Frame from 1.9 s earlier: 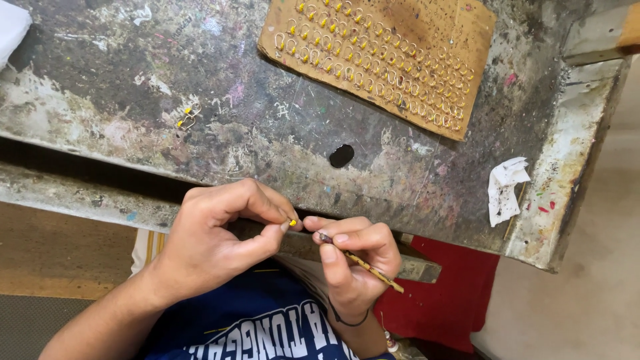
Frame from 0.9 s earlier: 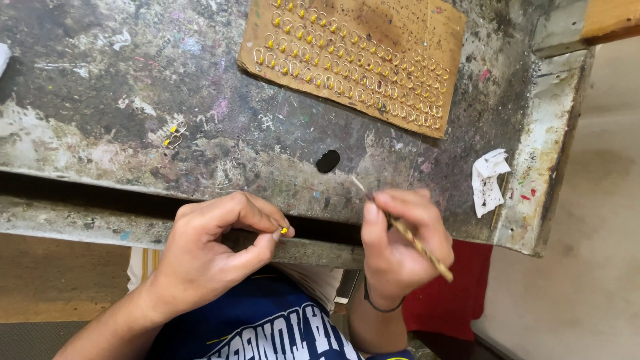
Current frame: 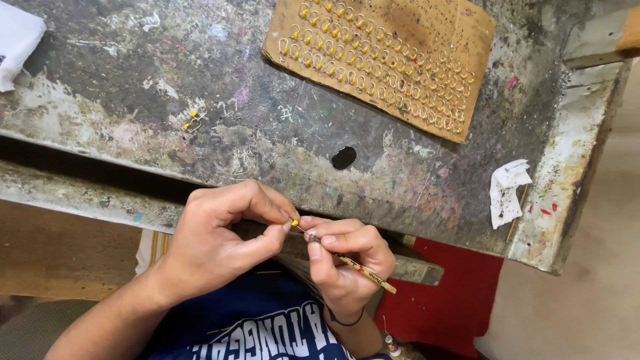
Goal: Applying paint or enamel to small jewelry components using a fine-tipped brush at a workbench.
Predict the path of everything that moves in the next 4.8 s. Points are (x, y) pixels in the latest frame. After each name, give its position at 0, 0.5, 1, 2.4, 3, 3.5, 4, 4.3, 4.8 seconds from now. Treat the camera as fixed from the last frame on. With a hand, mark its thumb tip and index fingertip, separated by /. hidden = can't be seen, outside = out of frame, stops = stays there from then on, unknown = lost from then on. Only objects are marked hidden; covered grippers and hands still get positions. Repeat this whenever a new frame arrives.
fine-tipped brush with patterned yellow handle: (354, 264) (354, 264) (355, 264) (387, 277) (387, 277) (382, 276) (389, 279) (437, 243) (416, 198)
small metal loop with yellow enamel: (295, 223) (295, 222) (295, 222) hidden hidden (437, 53) stops
small metal loop with yellow enamel: (190, 126) (190, 126) (190, 126) hidden hidden hidden hidden (184, 140) (246, 183)
left hand: (287, 225)/(278, 228) (287, 224)/(279, 227) (288, 224)/(279, 227) (428, 36)/(424, 50) (432, 32)/(428, 45) (245, 114)/(249, 89) (191, 120)/(180, 119) (198, 149)/(185, 152) (314, 245)/(313, 241)
right hand: (312, 239)/(327, 248) (312, 238)/(327, 245) (313, 238)/(329, 245) (349, 253)/(362, 257) (348, 253)/(362, 257) (347, 252)/(358, 254) (359, 246)/(369, 250) (401, 211)/(407, 209) (386, 172)/(387, 176)

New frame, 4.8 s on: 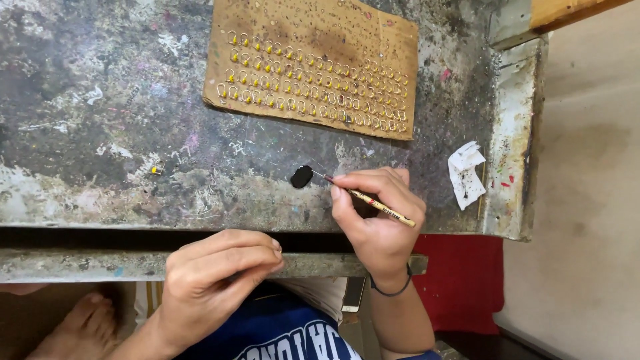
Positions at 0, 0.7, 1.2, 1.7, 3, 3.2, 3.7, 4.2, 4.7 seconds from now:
fine-tipped brush with patterned yellow handle: (368, 200) (363, 198) (345, 284) (330, 273) (328, 272) (327, 272) (359, 270) (362, 197) (363, 198)
small metal loop with yellow enamel: (207, 219) (277, 245) (273, 241) (274, 239) (274, 238) (273, 239) (270, 241) stops
left hand: (282, 263)/(280, 259) (269, 245)/(266, 255) (263, 245)/(262, 250) (267, 242)/(259, 248) (265, 242)/(260, 248) (263, 242)/(259, 248) (260, 242)/(259, 248) stops
right hand: (337, 181)/(337, 185) (333, 182)/(333, 182) (315, 263)/(331, 263) (294, 255)/(311, 259) (292, 254)/(309, 258) (292, 255)/(308, 258) (326, 247)/(337, 245) (330, 179)/(330, 179) (332, 180)/(332, 180)

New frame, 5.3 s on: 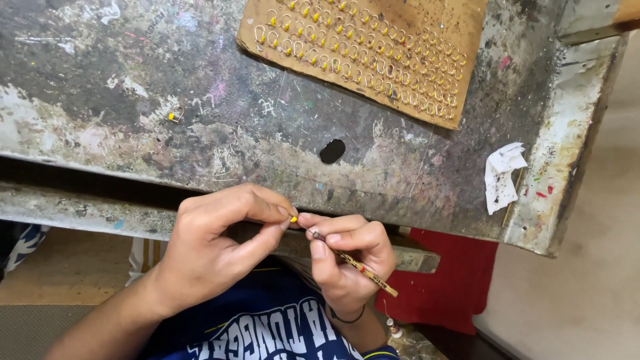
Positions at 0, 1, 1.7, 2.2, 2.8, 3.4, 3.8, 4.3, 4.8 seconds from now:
fine-tipped brush with patterned yellow handle: (354, 263) (352, 256) (352, 257) (352, 257) (351, 259) (399, 190) (398, 188) (357, 274) (352, 260)
right hand: (316, 236)/(335, 244) (313, 233)/(330, 239) (313, 232)/(330, 238) (313, 233)/(330, 239) (313, 233)/(331, 239) (362, 159)/(364, 161) (361, 158)/(363, 161) (323, 249)/(340, 252) (310, 237)/(328, 243)

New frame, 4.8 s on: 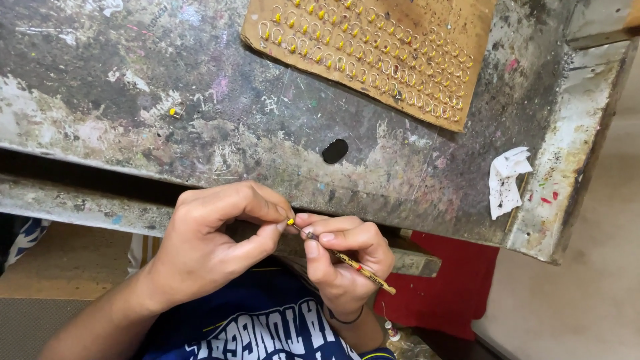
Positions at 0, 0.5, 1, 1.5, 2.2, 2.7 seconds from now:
fine-tipped brush with patterned yellow handle: (350, 262) (349, 261) (349, 262) (348, 262) (348, 263) (434, 278)
right hand: (309, 238)/(326, 245) (308, 238)/(326, 243) (307, 238)/(325, 244) (308, 240)/(324, 243) (307, 239)/(324, 243) (413, 234)/(426, 242)

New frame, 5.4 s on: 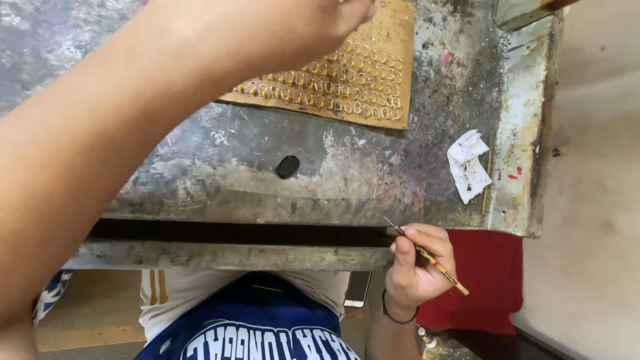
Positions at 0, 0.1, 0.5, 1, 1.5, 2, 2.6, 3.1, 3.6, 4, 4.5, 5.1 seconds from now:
fine-tipped brush with patterned yellow handle: (430, 259) (430, 260) (432, 262) (374, 210) (354, 195) (355, 194) (338, 275) (313, 266) (311, 263) (311, 264) (310, 265) (360, 237)
small metal loop with yellow enamel: (123, 158) (123, 158) (123, 158) (147, 157) hidden hidden (246, 235) (246, 233) (246, 231) (246, 231) (245, 232) (237, 234)
right hand: (404, 237)/(410, 234) (406, 239)/(411, 235) (405, 237)/(413, 237) (338, 189)/(340, 189) (324, 177)/(324, 177) (325, 176)/(326, 177) (314, 260)/(321, 251) (278, 249)/(294, 251) (275, 247)/(290, 249) (274, 247)/(289, 249) (273, 249)/(288, 250) (321, 215)/(328, 212)

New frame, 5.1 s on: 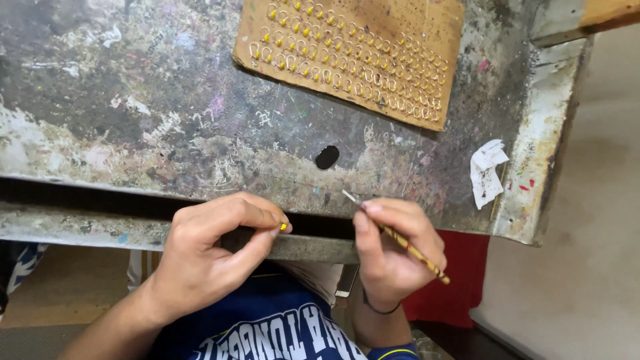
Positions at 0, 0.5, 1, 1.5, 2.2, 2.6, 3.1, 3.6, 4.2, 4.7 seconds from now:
fine-tipped brush with patterned yellow handle: (400, 240) (393, 193) (405, 206) (351, 260) (350, 257) (349, 256) (348, 256) (406, 223) (393, 198) (427, 264)
right hand: (360, 214)/(369, 212) (358, 167)/(358, 167) (372, 182)/(375, 181) (313, 240)/(328, 247) (310, 239)/(325, 244) (309, 240)/(323, 243) (310, 238)/(325, 242) (377, 198)/(383, 194) (363, 175)/(367, 176) (386, 234)/(400, 230)

